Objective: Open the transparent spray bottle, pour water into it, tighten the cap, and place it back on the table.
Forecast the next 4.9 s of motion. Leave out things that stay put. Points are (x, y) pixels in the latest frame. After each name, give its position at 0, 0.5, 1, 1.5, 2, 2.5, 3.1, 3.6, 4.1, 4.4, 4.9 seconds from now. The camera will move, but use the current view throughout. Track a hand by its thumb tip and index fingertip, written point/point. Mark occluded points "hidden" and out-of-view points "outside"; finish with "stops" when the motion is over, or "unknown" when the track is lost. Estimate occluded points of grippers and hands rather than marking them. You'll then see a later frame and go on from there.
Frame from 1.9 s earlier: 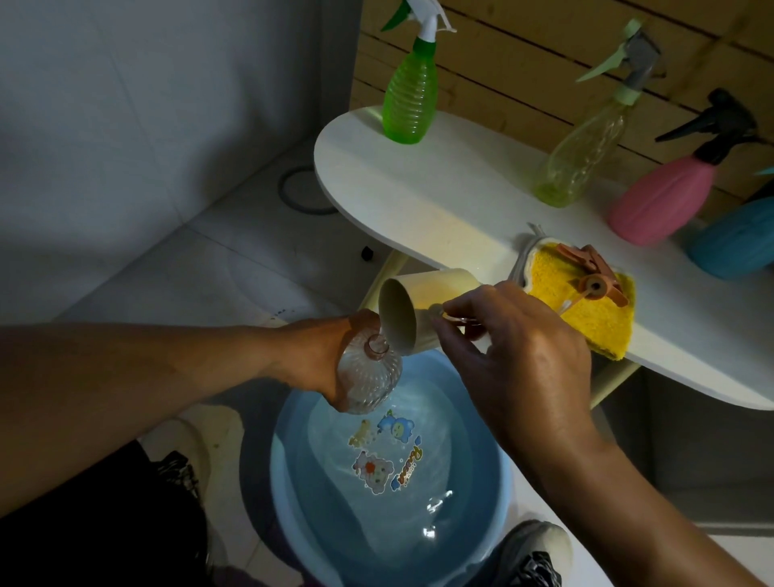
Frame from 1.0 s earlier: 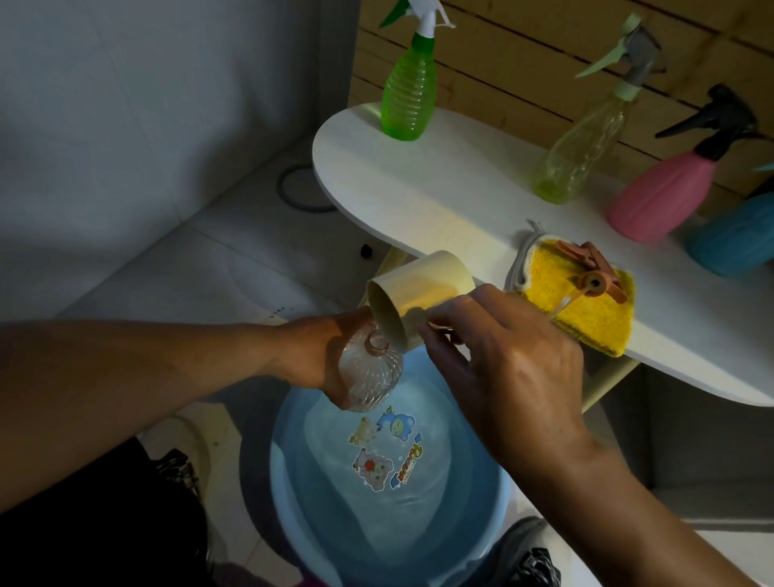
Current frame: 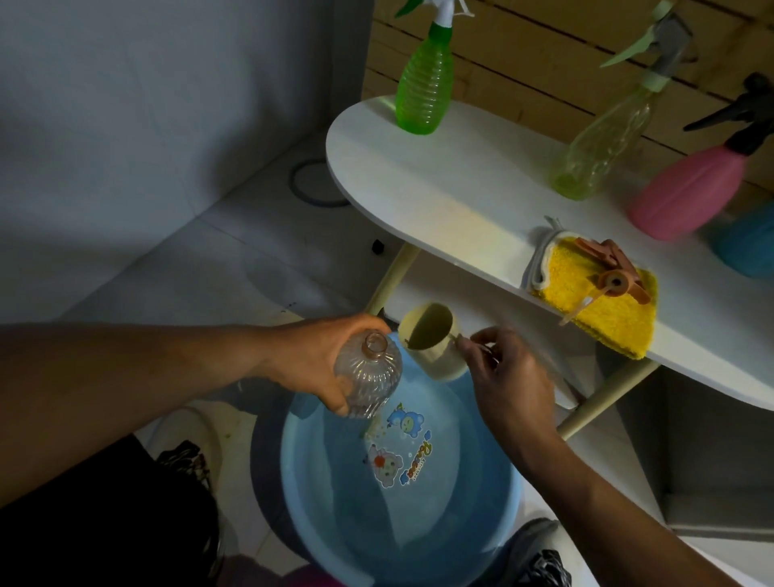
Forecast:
cream mug with gold handle: (434, 340) (434, 428) (438, 420) (444, 351) (433, 322) (430, 318) (432, 311) (435, 309) (436, 305) (436, 300) (434, 296)
left hand: (351, 412)/(392, 330) (355, 414)/(391, 339) (345, 409)/(382, 335) (349, 407)/(382, 333) (357, 404)/(386, 327) (361, 403)/(390, 325) (363, 403)/(393, 319) stops
right hand: (464, 336)/(474, 342) (444, 423)/(451, 424) (453, 407)/(456, 413) (473, 339)/(488, 352) (470, 313)/(483, 319) (461, 314)/(472, 308) (462, 307)/(471, 305) (460, 309)/(469, 307) (458, 308)/(467, 307) (459, 308)/(467, 309) (452, 313)/(458, 319)

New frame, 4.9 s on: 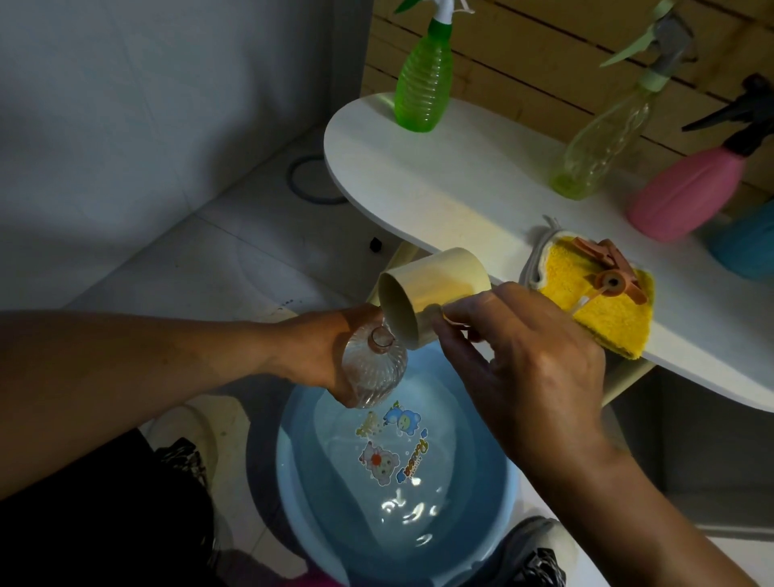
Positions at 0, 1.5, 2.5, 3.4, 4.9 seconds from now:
transparent ribbed spray bottle: (375, 362) (366, 376) (350, 378) (364, 374) (367, 375)
cream mug with gold handle: (432, 295) (438, 431) (431, 374) (417, 327) (424, 316)
left hand: (364, 405)/(398, 327) (350, 412)/(385, 334) (333, 416)/(368, 349) (354, 414)/(382, 337) (357, 415)/(388, 331)
right hand: (449, 313)/(455, 319) (453, 423)/(455, 427) (460, 364)/(474, 377) (447, 321)/(462, 319) (448, 315)/(459, 314)

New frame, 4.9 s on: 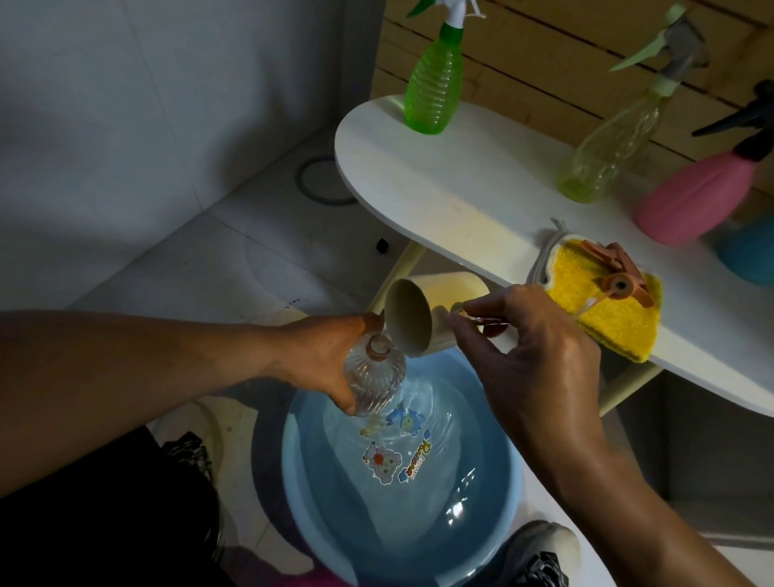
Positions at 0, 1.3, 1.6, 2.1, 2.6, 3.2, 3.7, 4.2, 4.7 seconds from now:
transparent ribbed spray bottle: (374, 373) (384, 368) (387, 362) (385, 355) (385, 356) (427, 312) (386, 248) (382, 245) (404, 240)
cream mug with gold handle: (432, 313) (436, 302) (459, 295) (478, 300) (476, 276) (460, 101) (369, 121) stops
left hand: (363, 411)/(394, 329) (376, 410)/(404, 335) (375, 405)/(405, 322) (377, 400)/(402, 322) (379, 403)/(401, 319) (419, 365)/(442, 259) (391, 306)/(403, 202) (387, 301)/(397, 196) (407, 292)/(419, 195)
right hand: (456, 313)/(467, 312) (462, 310)/(471, 308) (492, 294)/(507, 287) (489, 319)/(499, 326) (492, 323)/(492, 328) (535, 116)/(531, 146) (418, 127)/(415, 146) (415, 129)/(414, 152) (564, 161)/(583, 184)

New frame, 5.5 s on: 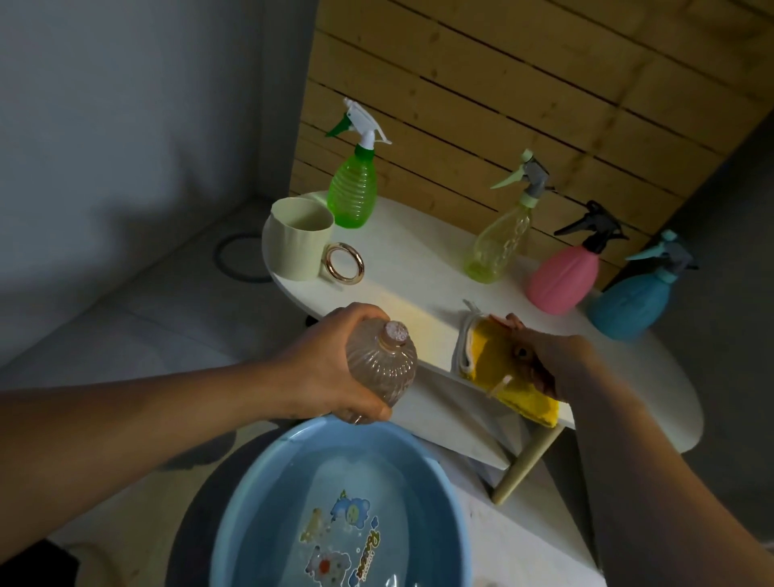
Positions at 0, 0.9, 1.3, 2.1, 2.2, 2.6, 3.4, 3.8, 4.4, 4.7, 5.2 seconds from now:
transparent ribbed spray bottle: (380, 366) (363, 360) (363, 363) (385, 373) (388, 378) (389, 389) (429, 366) (437, 315) stops
orange spray head with tube: (522, 350) (538, 159) (528, 203) (430, 311) (426, 318) (434, 348) (448, 319) (445, 264) (441, 252) (455, 246) (453, 244)
left hand: (388, 417)/(391, 320) (381, 403)/(374, 326) (377, 411)/(377, 328) (399, 423)/(402, 328) (401, 426)/(404, 331) (401, 438)/(399, 331) (433, 410)/(429, 317) (452, 345)/(441, 259) (471, 297)/(435, 220) (482, 247)/(480, 224) (466, 243)/(473, 228)
right hand: (508, 330)/(520, 354) (509, 194)/(534, 217) (492, 228)/(523, 247) (423, 316)/(450, 315) (416, 323)/(444, 319) (416, 351)/(441, 335) (449, 324)/(442, 313) (451, 262)/(444, 263) (454, 260)/(455, 271) (451, 259)/(459, 269) (434, 267)/(457, 261)

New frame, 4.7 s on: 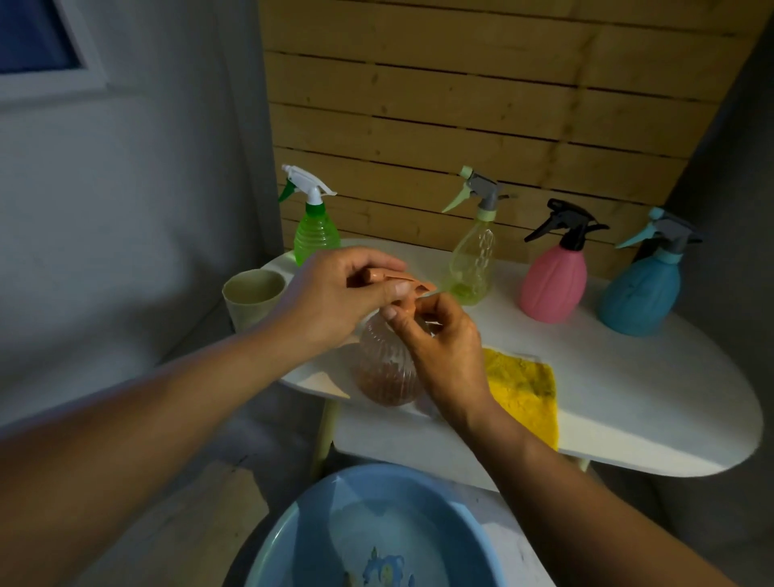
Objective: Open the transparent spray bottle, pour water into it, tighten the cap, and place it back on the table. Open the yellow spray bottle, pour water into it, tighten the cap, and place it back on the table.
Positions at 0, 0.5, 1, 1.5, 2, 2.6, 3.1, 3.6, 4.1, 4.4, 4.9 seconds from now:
transparent ribbed spray bottle: (388, 362) (388, 362) (388, 362) (388, 362) (388, 362) (387, 356) (391, 276) (395, 262) stops
orange spray head with tube: (399, 287) (399, 285) (398, 286) (397, 286) (398, 287) (390, 287) (390, 209) stops
left hand: (408, 290)/(406, 264) (396, 287)/(403, 269) (396, 286)/(404, 270) (397, 287)/(404, 271) (402, 296)/(397, 258) (410, 386)/(392, 322) (407, 306)/(387, 250) (402, 283)/(395, 245) (402, 285)/(393, 244) (402, 280)/(393, 241) (409, 286)/(387, 241)
right hand: (388, 305)/(403, 312) (374, 317)/(402, 303) (394, 310)/(394, 305) (381, 313)/(393, 298) (385, 312)/(390, 304) (387, 313)/(397, 306) (407, 259)/(426, 254) (421, 273)/(411, 253) (406, 272)/(405, 251) (397, 265)/(405, 247) (399, 271)/(404, 257)

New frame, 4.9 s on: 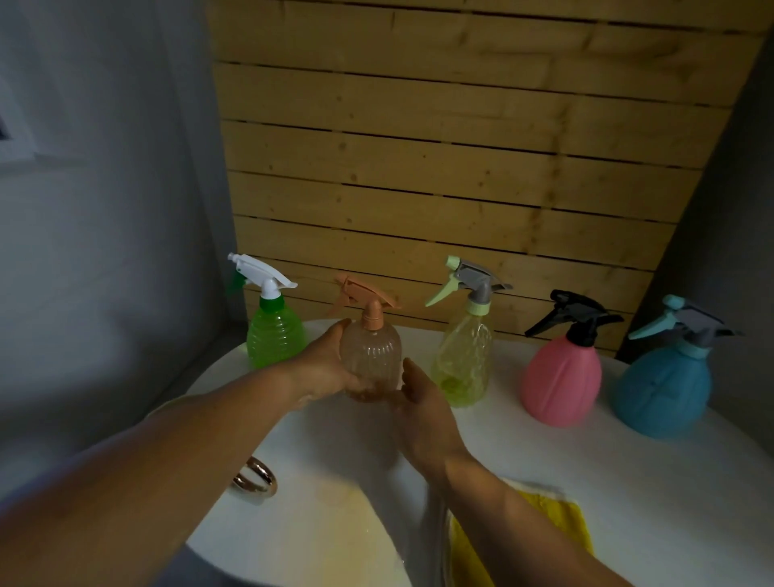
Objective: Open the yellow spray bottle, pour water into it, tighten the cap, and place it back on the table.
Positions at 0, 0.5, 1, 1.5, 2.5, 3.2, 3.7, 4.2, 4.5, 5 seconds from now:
cream mug with gold handle: (172, 408) (172, 408) (172, 408) (172, 408) (172, 408) (172, 408) (172, 408) (204, 440) (200, 447) outside
translucent yellow spray bottle: (463, 359) (463, 359) (466, 359) (436, 381) outside outside outside outside outside outside
grey and pale green spray head with tube: (469, 281) (469, 281) (471, 285) (456, 256) outside (528, 487) (510, 513) (500, 570) outside outside
left hand: (390, 397)/(361, 331) (398, 391)/(359, 369) (445, 392)/(411, 343) (486, 385)/(465, 326) outside outside outside outside outside outside
right hand: (376, 385)/(382, 359) (462, 354)/(515, 324) (452, 335)/(487, 314) (412, 341)/(461, 324) outside (491, 508)/(506, 511) (478, 500)/(540, 478) (230, 457)/(249, 468) (226, 475)/(233, 520) outside

